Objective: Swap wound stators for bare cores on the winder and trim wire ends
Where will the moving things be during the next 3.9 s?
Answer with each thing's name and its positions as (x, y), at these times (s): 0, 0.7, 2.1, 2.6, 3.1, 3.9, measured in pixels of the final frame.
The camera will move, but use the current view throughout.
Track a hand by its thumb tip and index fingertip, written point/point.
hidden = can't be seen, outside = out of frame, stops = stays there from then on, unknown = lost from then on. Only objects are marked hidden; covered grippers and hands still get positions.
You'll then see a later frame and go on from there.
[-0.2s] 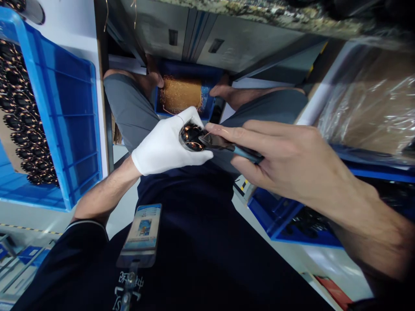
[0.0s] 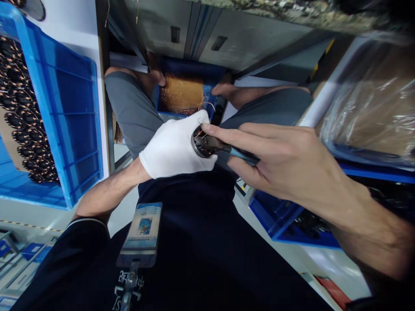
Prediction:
blue-handled wire cutters: (228, 149) (230, 148) (210, 141) (201, 141) (196, 141) (208, 144)
copper-wound stator: (203, 142) (209, 145) (190, 161) outside outside hidden
left hand: (211, 153)/(205, 136) (216, 156)/(212, 141) (196, 178)/(201, 146) outside outside unknown
right hand: (230, 152)/(204, 126) (235, 151)/(208, 127) (209, 170)/(199, 163) unknown

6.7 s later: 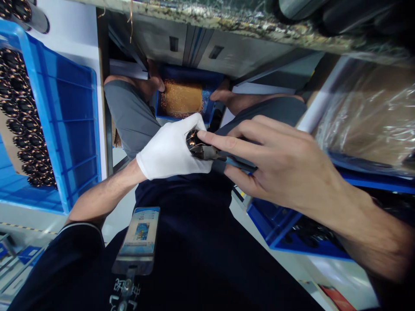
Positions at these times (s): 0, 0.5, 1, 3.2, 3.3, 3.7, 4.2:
blue-handled wire cutters: (224, 155) (227, 153) (227, 146) hidden hidden (177, 144) (212, 144)
copper-wound stator: (197, 143) (202, 144) (207, 145) outside outside hidden hidden
copper-wound stator: outside outside outside outside outside outside (116, 18)
right hand: (224, 160)/(200, 136) (230, 155)/(208, 130) (231, 151)/(210, 126) unknown

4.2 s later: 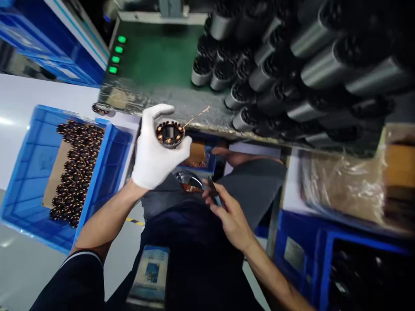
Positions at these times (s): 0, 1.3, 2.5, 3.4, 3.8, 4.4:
blue-handled wire cutters: (213, 191) (194, 162) (233, 208) (230, 202) (227, 199) (215, 173)
copper-wound stator: (169, 134) (174, 163) (204, 188) (209, 189) (208, 189) (201, 181)
left hand: (191, 134)/(173, 106) (190, 171)/(181, 153) (223, 209)/(216, 190) (217, 199)/(210, 185) (216, 201)/(208, 189) (202, 166)/(217, 180)
right hand: (210, 202)/(202, 182) (189, 165)/(185, 169) (234, 210)/(214, 186) (230, 198)/(211, 176) (228, 197)/(207, 176) (204, 192)/(202, 174)

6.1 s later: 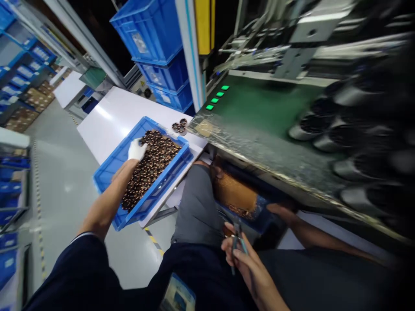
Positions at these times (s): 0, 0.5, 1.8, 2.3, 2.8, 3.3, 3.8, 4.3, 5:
left hand: (145, 144)/(143, 138) (254, 166)/(260, 153) (259, 168)/(271, 157) (267, 170)/(274, 156) (272, 175)/(283, 167) (270, 173)/(283, 169) stops

